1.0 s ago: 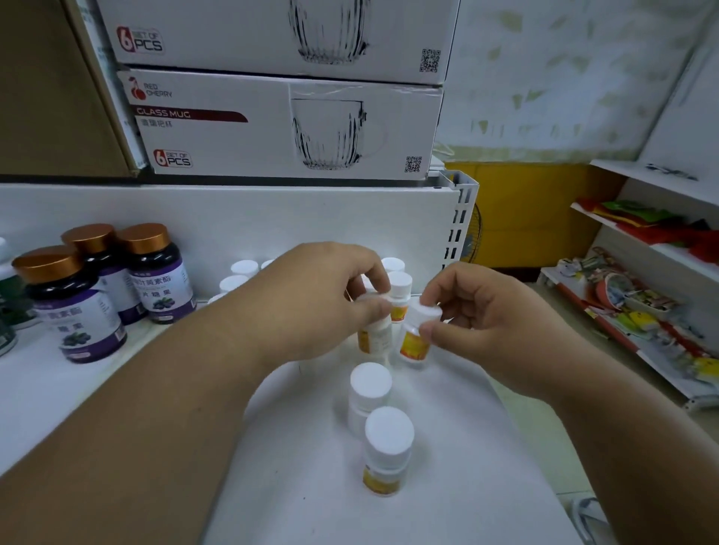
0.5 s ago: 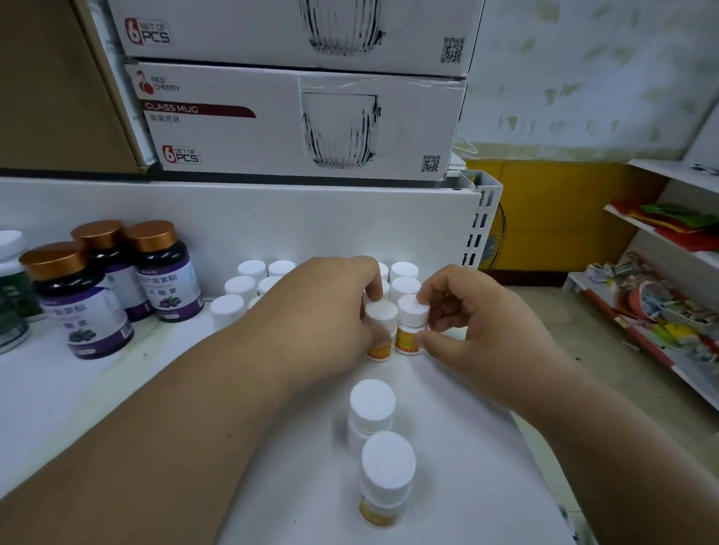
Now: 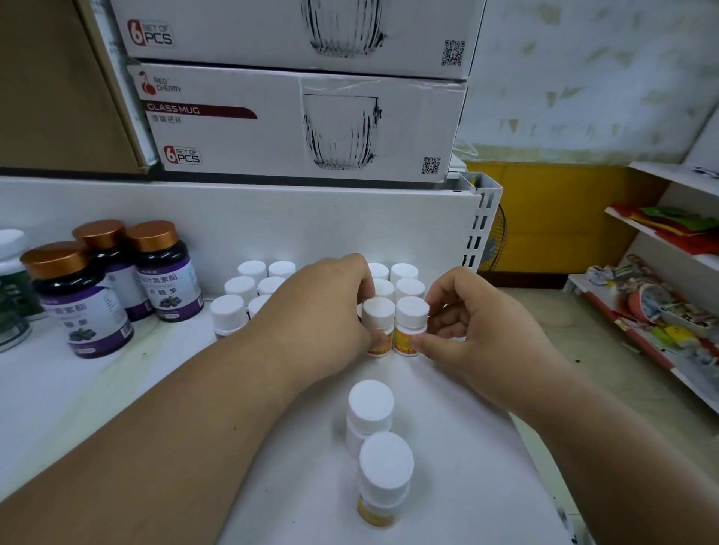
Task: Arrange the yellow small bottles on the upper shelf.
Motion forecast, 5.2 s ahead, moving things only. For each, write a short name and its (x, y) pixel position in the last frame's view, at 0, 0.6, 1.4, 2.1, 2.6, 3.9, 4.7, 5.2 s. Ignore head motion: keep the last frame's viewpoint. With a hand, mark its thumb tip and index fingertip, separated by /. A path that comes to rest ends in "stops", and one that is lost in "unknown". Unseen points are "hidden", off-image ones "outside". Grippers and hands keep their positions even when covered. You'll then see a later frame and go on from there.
small white bottle with yellow label: (370, 415) (370, 415) (375, 368) (378, 350) stops
small white bottle with yellow label: (383, 479) (383, 479) (439, 374) (413, 351) stops
left hand: (387, 334)/(372, 298) (342, 405)/(385, 374) (386, 373)/(392, 340) (402, 376)/(368, 291) (404, 389)/(390, 311) (404, 366)/(355, 364) (401, 369)/(358, 356) (387, 385)/(347, 360)
right hand: (410, 343)/(426, 311) (404, 448)/(397, 409) (441, 374)/(436, 340) (427, 340)/(433, 316) (426, 318)/(425, 314) (440, 308)/(428, 302) (414, 364)/(424, 333) (416, 358)/(433, 330)

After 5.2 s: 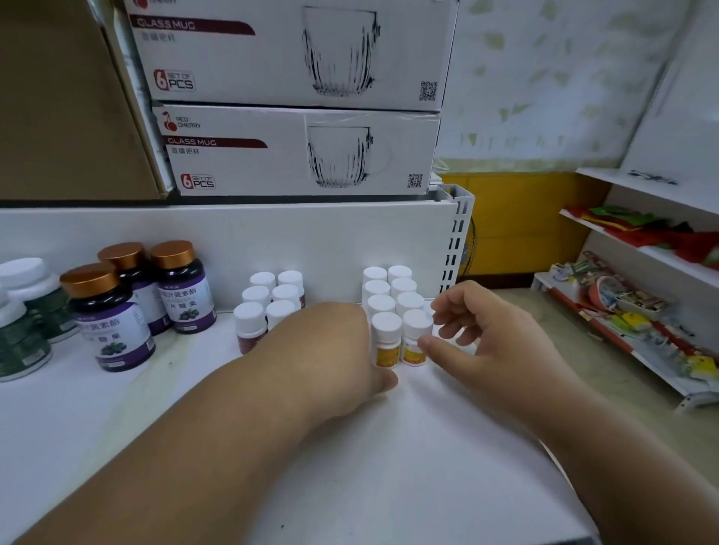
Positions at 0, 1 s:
left hand: (397, 366)/(360, 349) (264, 386)/(260, 333)
right hand: (420, 340)/(432, 315) (273, 369)/(262, 334)

